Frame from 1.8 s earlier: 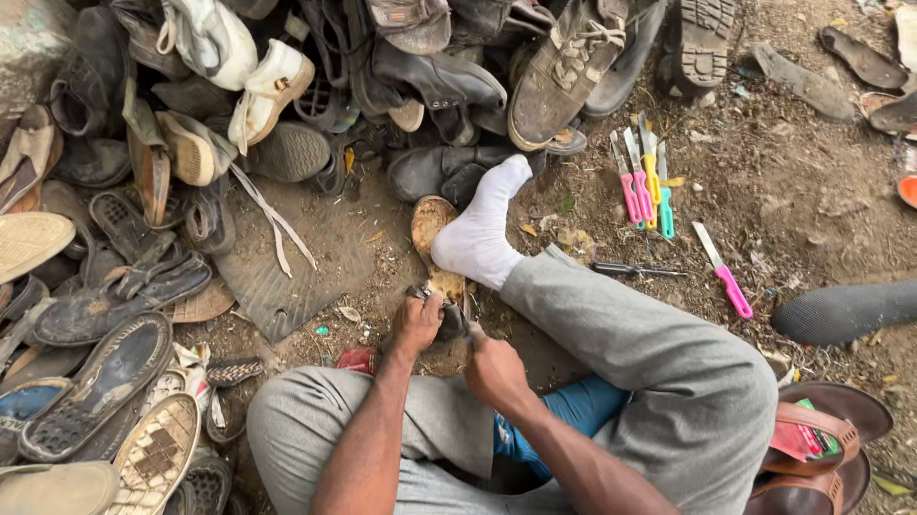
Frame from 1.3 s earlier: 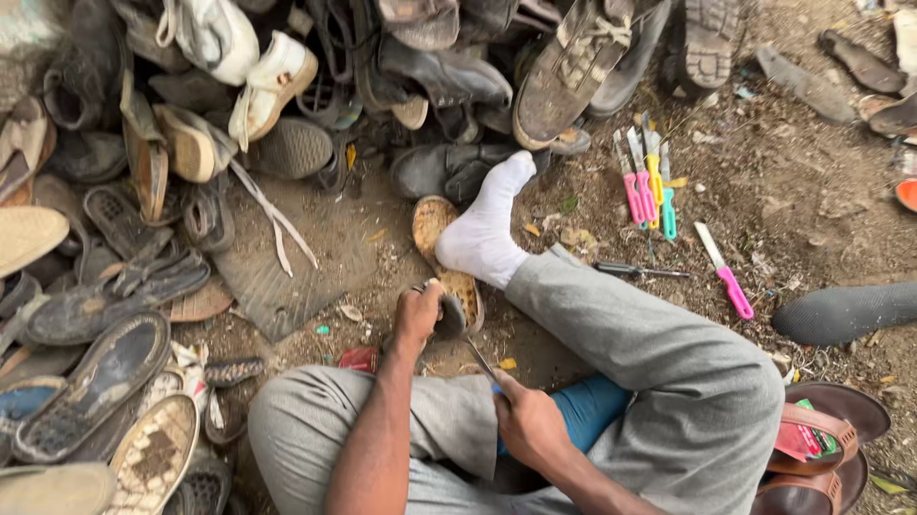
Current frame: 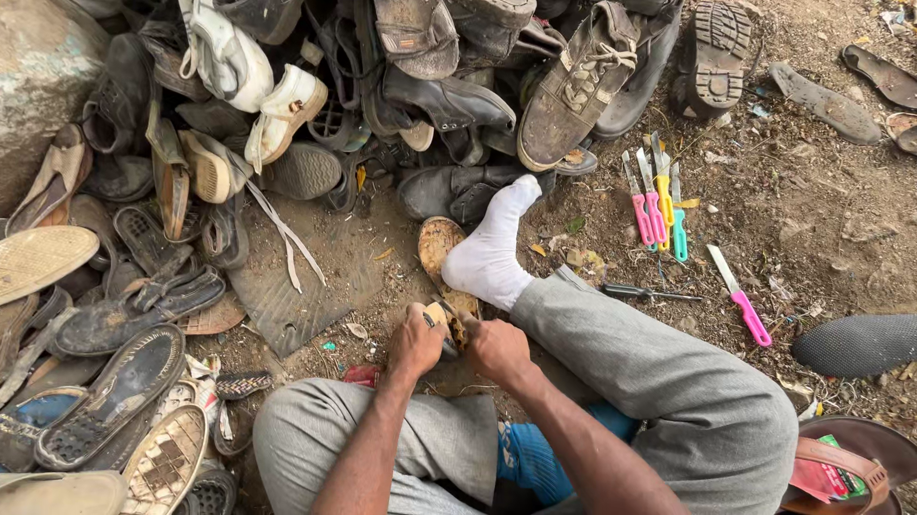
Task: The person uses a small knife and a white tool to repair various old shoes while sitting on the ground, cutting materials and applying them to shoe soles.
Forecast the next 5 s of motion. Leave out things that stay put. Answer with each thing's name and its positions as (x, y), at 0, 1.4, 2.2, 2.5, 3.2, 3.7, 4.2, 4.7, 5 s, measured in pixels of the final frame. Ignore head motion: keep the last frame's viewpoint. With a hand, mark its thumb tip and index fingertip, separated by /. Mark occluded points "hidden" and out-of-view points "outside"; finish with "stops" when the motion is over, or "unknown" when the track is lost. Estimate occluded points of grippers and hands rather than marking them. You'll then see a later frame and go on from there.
blue-handled knife: (456, 318) (471, 343) (472, 340) (474, 347) (512, 366) (505, 330) (633, 285) (568, 288) (575, 284)
tan honeycomb shoe sole: (449, 275) (449, 275) (449, 275) (449, 275) (449, 275) (449, 275) (469, 281) (486, 275) (389, 297)
small dark and tan shoe piece: (443, 328) (440, 348) (457, 358) (458, 361) (436, 407) (502, 390) hidden hidden hidden
left hand: (441, 326)/(421, 313) (424, 346)/(407, 304) (484, 382)/(445, 347) (463, 386)/(441, 346) (454, 430)/(414, 397) (518, 439)/(462, 360) (478, 306)/(464, 309) (455, 246)/(449, 256) (358, 305)/(356, 313)
right hand: (473, 333)/(459, 315) (492, 364)/(482, 352) (490, 354)/(476, 335) (502, 358)/(477, 344) (513, 386)/(496, 354) (522, 368)/(510, 363) (595, 307)/(594, 300) (562, 315)/(569, 313) (565, 314)/(566, 305)

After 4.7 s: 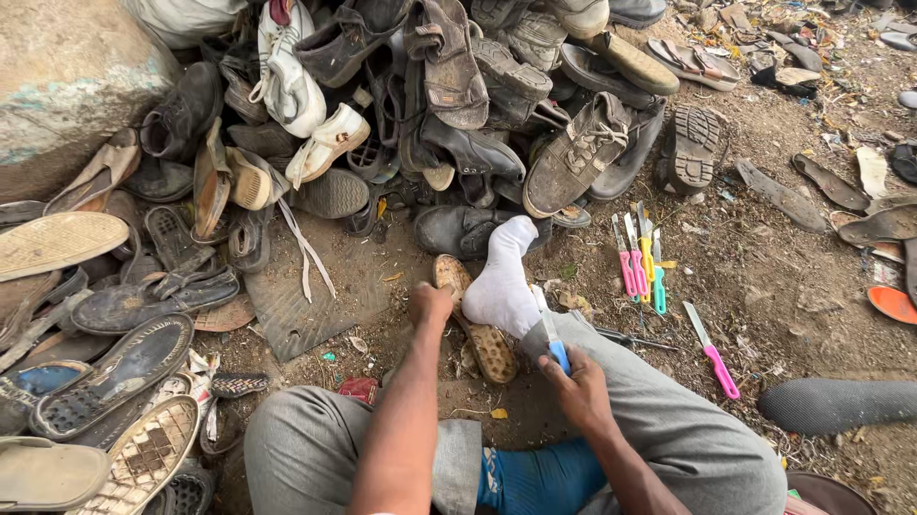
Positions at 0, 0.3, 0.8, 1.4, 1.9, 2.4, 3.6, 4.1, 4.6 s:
blue-handled knife: (552, 335) (558, 331) (518, 337) (511, 339) (507, 327) (508, 336) (504, 325) (522, 320) (523, 326)
tan honeycomb shoe sole: (474, 319) (380, 330) hidden hidden hidden hidden hidden hidden hidden
gray ribbed shoe sole: (332, 193) (332, 193) (332, 193) (330, 176) (349, 256) (253, 370) hidden hidden hidden
tan sandal with brown insole: (209, 190) (209, 190) (209, 190) (209, 190) (209, 190) (209, 190) (280, 248) (425, 332) (424, 342)
olive green sandal strap: (212, 147) hidden hidden hidden hidden hidden (213, 242) (452, 366) hidden
left hand: (448, 290)/(441, 298) (348, 336)/(344, 343) (238, 309)/(231, 305) (376, 169)/(362, 155) (361, 288)/(352, 289) (208, 393)/(203, 381) (204, 275)/(198, 267) (435, 386)/(436, 373) (478, 371)/(446, 352)
right hand: (545, 359)/(551, 359) (548, 359)/(549, 351) (526, 355)/(529, 347) (521, 355)/(525, 346) (515, 348)/(518, 340) (518, 357)/(524, 346) (510, 340)/(517, 335) (528, 335)/(530, 346) (530, 345)/(528, 346)

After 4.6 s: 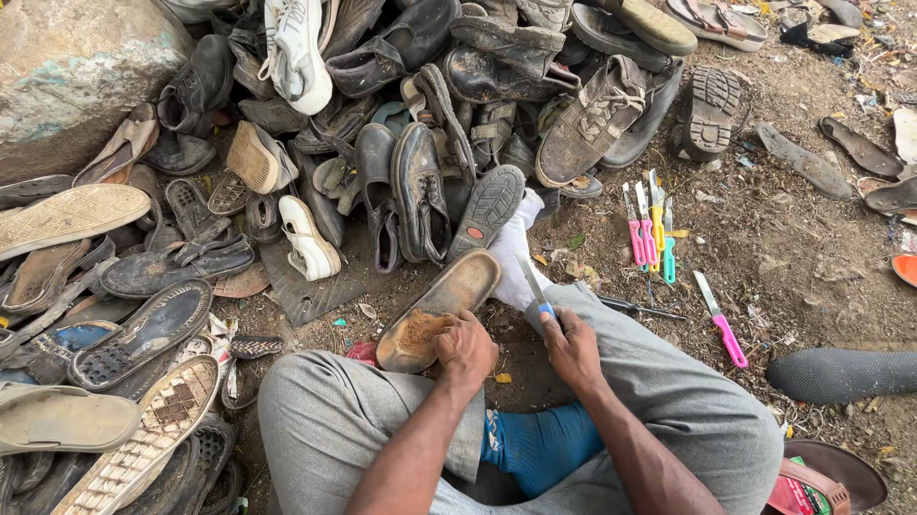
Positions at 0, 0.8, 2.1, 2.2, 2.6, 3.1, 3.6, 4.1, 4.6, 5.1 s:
blue-handled knife: (539, 296) (542, 307) (473, 307) (473, 306) (475, 322) (470, 318) (455, 314) (468, 320) (459, 348) (460, 334)
tan sandal with brown insole: (438, 310) (454, 320) (436, 311) (436, 311) (438, 306) (436, 306) (436, 293) (430, 297) (434, 297) (442, 307)
olive green sandal strap: hidden hidden (447, 331) (447, 328) (448, 330) (450, 338) (443, 331) (433, 335) (437, 336) (338, 283)
left hand: (492, 341)/(461, 321) (474, 334)/(473, 341) (445, 307)/(452, 305) (446, 306)/(453, 305) (451, 307)/(458, 304) (453, 309)/(456, 310) (438, 307)/(444, 304) (428, 305)/(437, 301) (430, 308)/(435, 305) (315, 282)/(313, 273)
right hand: (545, 314)/(544, 316) (549, 331)/(544, 322) (480, 324)/(475, 329) (480, 322)/(475, 327) (483, 345)/(480, 344) (475, 332)/(473, 331) (458, 340)/(453, 348) (474, 342)/(471, 350) (463, 366)/(465, 373) (467, 355)/(469, 359)

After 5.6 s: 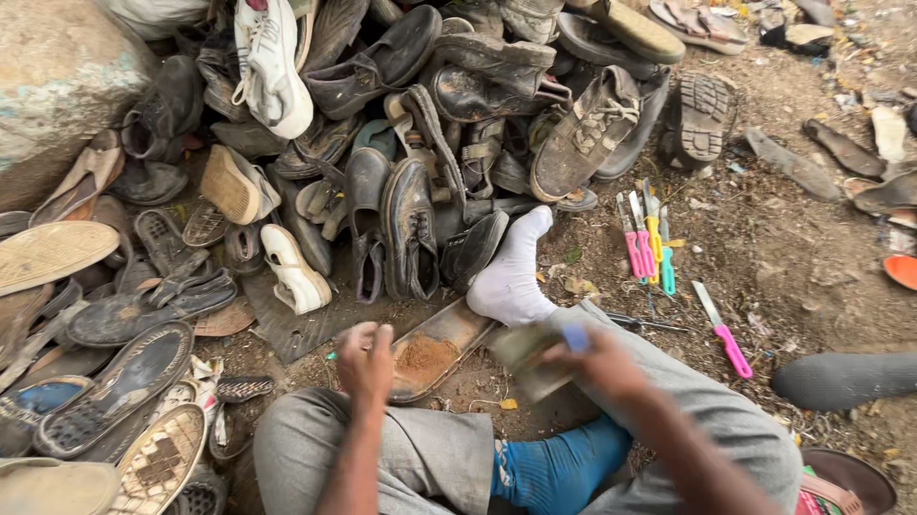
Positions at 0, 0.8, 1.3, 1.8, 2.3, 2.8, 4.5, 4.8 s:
blue-handled knife: (570, 329) (595, 295) (574, 297) (614, 312) (565, 288) (562, 298) (538, 242) (483, 328)
tan sandal with brown insole: (437, 348) (430, 395) hidden hidden hidden hidden hidden hidden
worn black sandal: (150, 309) (150, 309) (150, 309) (127, 253) (260, 257) (452, 322) (441, 315) (440, 313)
black lace-up shoe with gray sole: (474, 248) (474, 248) (474, 248) (474, 248) (474, 248) (474, 248) (605, 50) (618, 52)
left hand: (385, 329)/(378, 330) (391, 410)/(400, 412) (64, 383)/(64, 375) (208, 237)/(187, 213) (296, 304)/(320, 284) (428, 381)/(436, 380) (455, 327)/(449, 321) (447, 331)/(446, 326)
right hand: (550, 341)/(551, 333) (575, 314)/(582, 328) (565, 318)/(569, 330) (592, 320)/(603, 328) (555, 308)/(566, 315) (552, 315)/(561, 326) (532, 259)/(534, 266) (495, 349)/(502, 351)

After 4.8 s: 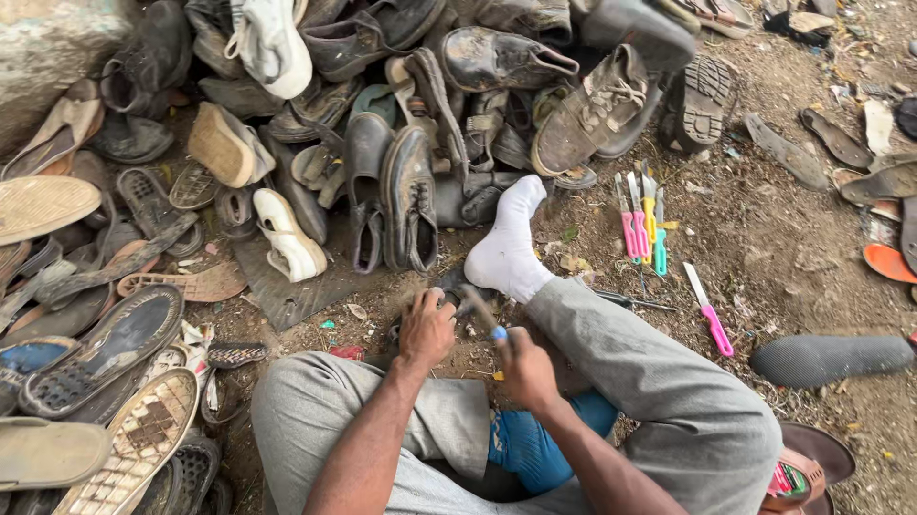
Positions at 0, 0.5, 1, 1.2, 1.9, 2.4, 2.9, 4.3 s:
blue-handled knife: (489, 319) (460, 320) (454, 338) (451, 339) (440, 374) (450, 362) (472, 364) (504, 393)
worn black sandal: (444, 302) (442, 297) (448, 294) (448, 299) (449, 309) (451, 305) (463, 319) (499, 328)
left hand: (450, 320)/(449, 315) (451, 314)/(446, 314) (446, 307)/(441, 309) (445, 309)/(439, 310) (433, 307)/(430, 306) (443, 329)/(432, 312) (472, 342)/(457, 340) (501, 325)/(504, 329)
right hand: (500, 340)/(507, 342) (478, 356)/(482, 348) (460, 358)/(460, 363) (454, 348)/(458, 363) (441, 390)/(448, 386) (455, 378)/(459, 381) (472, 368)/(476, 383) (493, 404)/(489, 423)

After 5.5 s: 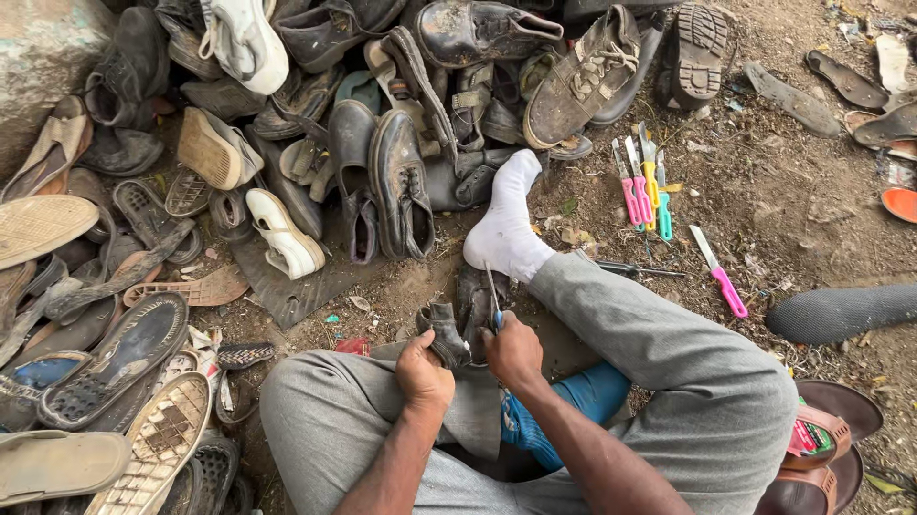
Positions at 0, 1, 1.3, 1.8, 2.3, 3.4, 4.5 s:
blue-handled knife: (494, 300) (869, 147) (623, 288) (601, 283) (535, 308) (478, 316) (477, 319)
worn black sandal: (480, 308) (483, 313) (490, 312) (425, 285) (419, 297) (418, 293) (422, 303)
dark sandal strap piece: (444, 335) (831, 109) hidden hidden hidden hidden hidden
left hand: (425, 332)/(428, 323) (467, 354)/(480, 342) (476, 367)/(472, 367) (483, 288)/(485, 293) (489, 288)/(468, 300) (476, 273)/(464, 283) (468, 293)/(467, 294)
right hand: (480, 333)/(501, 332) (792, 163)/(786, 180) (610, 302)/(606, 306) (599, 308)/(591, 316) (541, 331)/(537, 336) (479, 334)/(480, 331) (479, 333)/(474, 332)

